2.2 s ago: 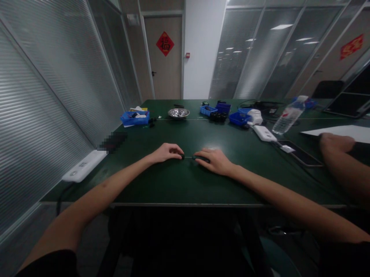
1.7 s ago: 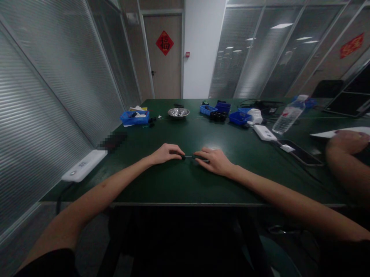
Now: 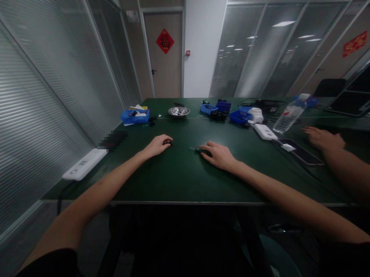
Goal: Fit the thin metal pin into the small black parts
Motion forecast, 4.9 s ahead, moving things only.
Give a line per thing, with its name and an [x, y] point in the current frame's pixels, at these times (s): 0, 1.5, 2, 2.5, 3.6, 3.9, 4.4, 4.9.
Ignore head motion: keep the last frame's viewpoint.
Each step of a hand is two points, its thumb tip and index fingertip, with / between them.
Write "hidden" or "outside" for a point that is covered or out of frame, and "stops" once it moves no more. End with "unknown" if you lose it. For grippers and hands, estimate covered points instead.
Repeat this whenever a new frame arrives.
green-handled screwdriver: [202, 151] [202, 152] [202, 152] [202, 152] [202, 151] [199, 158] stops
small black part: [169, 143] [137, 135] [137, 136] [137, 135] [157, 140] [185, 159] stops
left hand: [170, 145]/[173, 141] [136, 135]/[140, 134] [136, 135]/[140, 134] [137, 136]/[140, 135] [156, 141]/[157, 139] [182, 160]/[185, 158] stops

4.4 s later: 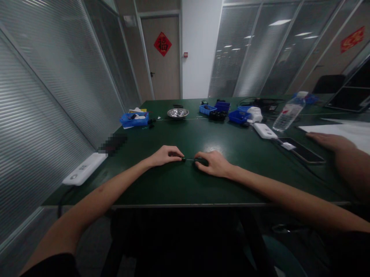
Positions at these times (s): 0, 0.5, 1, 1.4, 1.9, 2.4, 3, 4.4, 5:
green-handled screwdriver: [199, 160] [199, 161] [199, 162] [203, 154] [203, 153] [203, 153] [203, 153] [200, 156] [198, 159]
small black part: [183, 159] [184, 160] [185, 162] [186, 162] [188, 159] [157, 140] [139, 136] [178, 153] [184, 158]
left hand: [181, 160]/[184, 158] [183, 161]/[186, 160] [184, 163]/[187, 161] [184, 163]/[190, 156] [187, 161]/[191, 159] [157, 142]/[158, 140] [138, 139]/[141, 136] [175, 154]/[180, 148] [181, 160]/[184, 157]
right hand: [197, 164]/[195, 159] [196, 164]/[194, 159] [196, 165]/[194, 160] [199, 156]/[199, 153] [199, 153]/[199, 152] [200, 154]/[199, 152] [199, 155]/[199, 153] [197, 159]/[195, 155] [196, 163]/[193, 158]

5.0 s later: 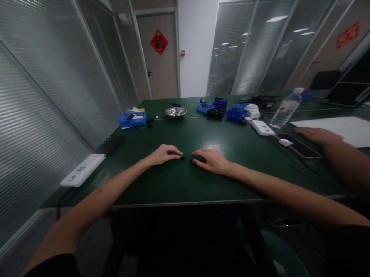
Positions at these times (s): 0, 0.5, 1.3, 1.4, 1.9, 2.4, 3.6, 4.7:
small black part: [182, 157] [182, 158] [186, 158] [186, 159] [187, 159] [186, 158] [175, 152] hidden
left hand: [180, 158]/[183, 156] [180, 157]/[184, 156] [184, 159]/[188, 152] [183, 159]/[188, 151] [184, 161]/[190, 149] [184, 161]/[188, 154] [171, 153]/[177, 151] unknown

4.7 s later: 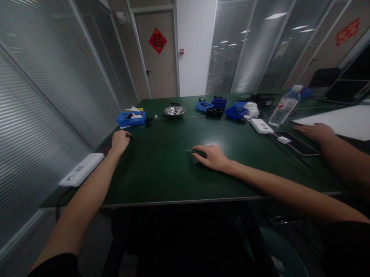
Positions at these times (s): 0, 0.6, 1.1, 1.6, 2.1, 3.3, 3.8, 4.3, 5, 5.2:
small black part: hidden [129, 138] [130, 138] [160, 142] [182, 156] [186, 158] [186, 159] [159, 142] [134, 138] [134, 138]

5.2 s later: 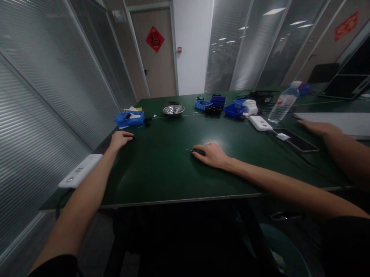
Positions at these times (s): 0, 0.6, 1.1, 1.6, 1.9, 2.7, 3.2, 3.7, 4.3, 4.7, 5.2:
small black part: [133, 138] [133, 138] [140, 137] [178, 154] [181, 156] [181, 157] [182, 158] [182, 158] [182, 158] [182, 156] [177, 150]
left hand: [133, 139]/[133, 136] [133, 139]/[133, 135] [142, 139]/[141, 136] [175, 154]/[179, 150] [178, 157]/[183, 150] [179, 158]/[183, 155] [180, 159]/[183, 155] [181, 160]/[186, 150] [181, 161]/[186, 151] [181, 159]/[183, 156] [176, 153]/[179, 150]
right hand: [194, 153]/[193, 149] [194, 153]/[193, 149] [194, 154]/[193, 149] [193, 157]/[191, 152] [193, 160]/[189, 155] [193, 160]/[189, 153] [193, 161]/[189, 156] [194, 157]/[190, 151] [193, 157]/[190, 151] [195, 152]/[194, 148] [195, 152]/[194, 147]

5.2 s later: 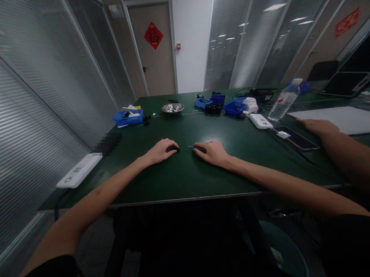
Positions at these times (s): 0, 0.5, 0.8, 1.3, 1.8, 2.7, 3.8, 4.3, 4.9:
small black part: [177, 149] [138, 137] [134, 136] [133, 136] [135, 135] [181, 152] [184, 158] [185, 158] [156, 138]
left hand: [176, 152]/[179, 149] [139, 138]/[139, 135] [133, 137]/[132, 135] [133, 137]/[133, 134] [132, 136]/[135, 134] [177, 154]/[181, 150] [182, 159]/[188, 154] [183, 160]/[187, 157] [155, 140]/[159, 137]
right hand: [195, 150]/[194, 146] [195, 151]/[194, 146] [195, 151]/[194, 146] [195, 151]/[194, 146] [195, 151]/[194, 147] [194, 156]/[191, 151] [193, 158]/[190, 152] [195, 151]/[193, 147] [195, 151]/[193, 147]

